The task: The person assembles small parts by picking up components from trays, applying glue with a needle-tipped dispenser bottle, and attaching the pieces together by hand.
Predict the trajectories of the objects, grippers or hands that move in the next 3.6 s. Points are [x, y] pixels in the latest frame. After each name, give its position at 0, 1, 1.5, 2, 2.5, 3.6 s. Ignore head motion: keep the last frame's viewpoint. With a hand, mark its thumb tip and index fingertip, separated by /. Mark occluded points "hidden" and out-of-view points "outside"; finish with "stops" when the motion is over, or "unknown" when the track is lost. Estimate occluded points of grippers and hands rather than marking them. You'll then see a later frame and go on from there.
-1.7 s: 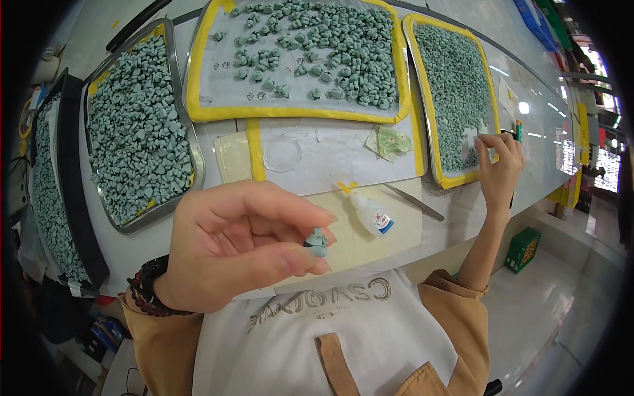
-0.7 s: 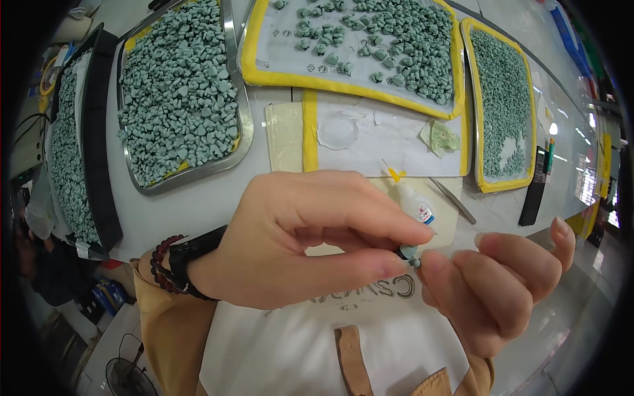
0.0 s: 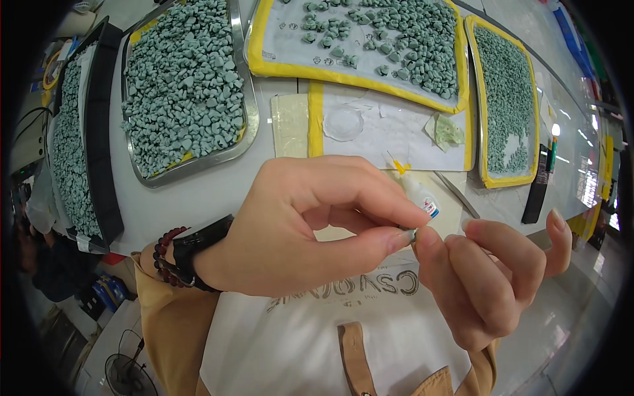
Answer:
teal bud-shaped piece: [409, 236] hidden hidden [368, 241] [370, 208] [320, 225]
left hand: [378, 249]/[416, 221] [385, 274]/[390, 251] [363, 245]/[380, 243] [353, 237]/[362, 244] [351, 212]/[362, 211] [322, 233]/[321, 225]
right hand: [431, 237]/[429, 242] [410, 260]/[433, 238] [406, 251]/[429, 230] [403, 282]/[433, 278] [539, 174]/[542, 160] [506, 146]/[510, 141]

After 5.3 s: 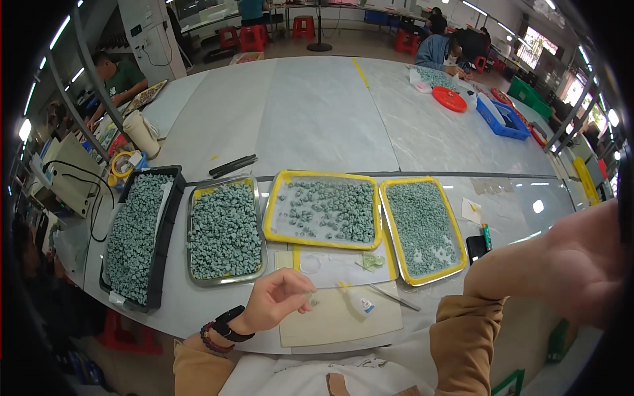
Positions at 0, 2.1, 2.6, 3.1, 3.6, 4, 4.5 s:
teal bud-shaped piece: hidden hidden hidden [309, 281] [288, 247] [275, 224] [275, 224]

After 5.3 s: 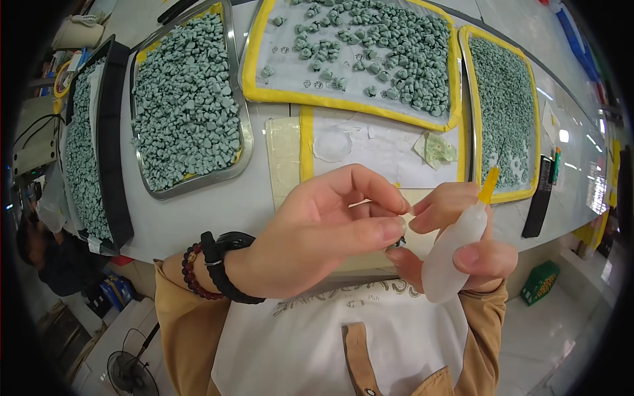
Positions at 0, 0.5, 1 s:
white glue bottle with yellow needle tip: [455, 251] [420, 248] [490, 283]
teal piece with small knob: [400, 241] [381, 215] [383, 238]
left hand: [387, 232]/[393, 207] [377, 241]/[388, 215] [368, 260]/[392, 226]
right hand: [386, 252]/[435, 255] [379, 254]/[433, 253] [409, 307]/[524, 259]

